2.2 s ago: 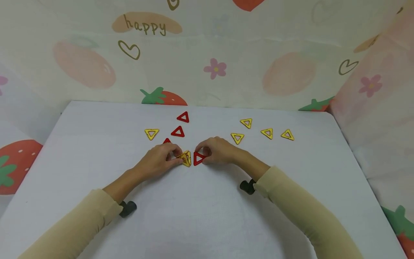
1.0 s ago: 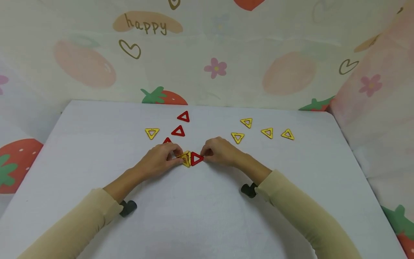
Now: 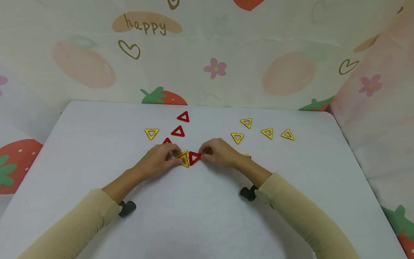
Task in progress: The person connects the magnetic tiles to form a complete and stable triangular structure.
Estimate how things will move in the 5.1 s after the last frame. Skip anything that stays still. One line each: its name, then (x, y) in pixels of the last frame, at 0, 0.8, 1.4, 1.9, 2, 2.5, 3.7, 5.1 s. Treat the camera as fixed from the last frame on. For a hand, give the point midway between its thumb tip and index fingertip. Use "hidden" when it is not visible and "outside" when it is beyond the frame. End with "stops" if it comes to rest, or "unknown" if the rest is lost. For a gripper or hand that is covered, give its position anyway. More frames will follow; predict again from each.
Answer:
yellow magnetic tile pyramid: (184, 159) (184, 158) (184, 158) (185, 158) (185, 158) (186, 157) (201, 162) hidden
left hand: (182, 157) (181, 157) (181, 157) (181, 156) (181, 156) (183, 156) (195, 161) (151, 132)
right hand: (198, 154) (187, 154) (185, 153) (185, 154) (186, 154) (187, 154) (201, 159) (171, 141)

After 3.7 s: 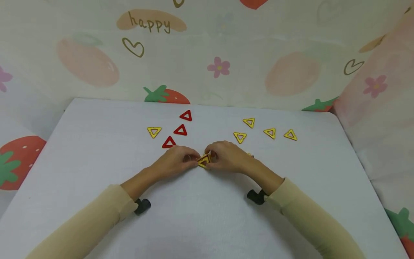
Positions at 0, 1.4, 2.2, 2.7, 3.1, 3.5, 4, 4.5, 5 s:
yellow triangular magnetic tile: (154, 132) (154, 132) (154, 132) (155, 131) (155, 133) (157, 140) (160, 144) stops
left hand: (197, 160) (154, 131) (151, 129) (154, 128) (155, 129) (158, 135) (160, 140) stops
right hand: (203, 158) (174, 140) (173, 141) (172, 141) (171, 141) (171, 144) stops

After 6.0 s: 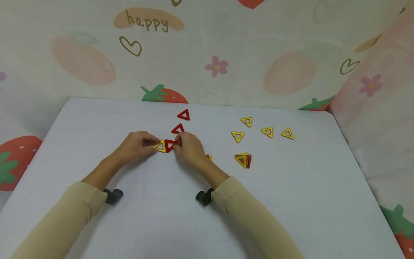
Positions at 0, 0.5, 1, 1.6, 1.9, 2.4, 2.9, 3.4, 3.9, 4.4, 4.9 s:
yellow triangular magnetic tile: (160, 146) (163, 147) (165, 151) (167, 153) (166, 153) (166, 152) (166, 151) (166, 149) stops
red triangular magnetic tile: (169, 145) (170, 143) (169, 143) (168, 144) (168, 145) (168, 146) (167, 144) (165, 141) stops
right hand: (174, 143) (172, 142) (171, 142) (171, 145) (172, 146) (176, 136) (182, 129) (182, 128) (180, 131) (180, 132) (184, 136)

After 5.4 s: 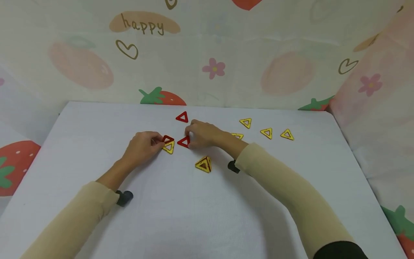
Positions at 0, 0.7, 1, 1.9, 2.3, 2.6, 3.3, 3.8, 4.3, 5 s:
yellow triangular magnetic tile: (169, 147) (174, 148) (175, 149) stops
red triangular magnetic tile: (167, 140) (171, 140) (172, 141) (173, 143) stops
left hand: (165, 142) (169, 144) (170, 144) (171, 146) stops

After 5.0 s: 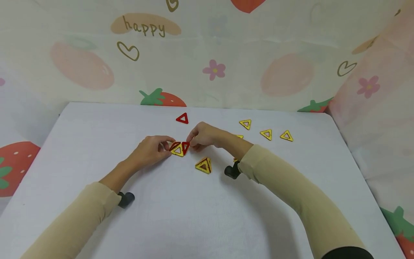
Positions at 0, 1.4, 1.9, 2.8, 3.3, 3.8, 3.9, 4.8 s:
right hand: (187, 143) (185, 145) (184, 147) (184, 146) (191, 123) (187, 119) stops

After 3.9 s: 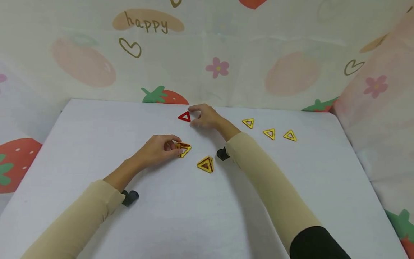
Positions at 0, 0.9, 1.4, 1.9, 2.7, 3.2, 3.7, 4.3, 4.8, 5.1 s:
red triangular magnetic tile: (185, 117) (184, 119) (185, 121) (190, 129) (197, 141) (197, 145) (195, 145) stops
right hand: (189, 117) (187, 119) (185, 121) (191, 128) (196, 139) stops

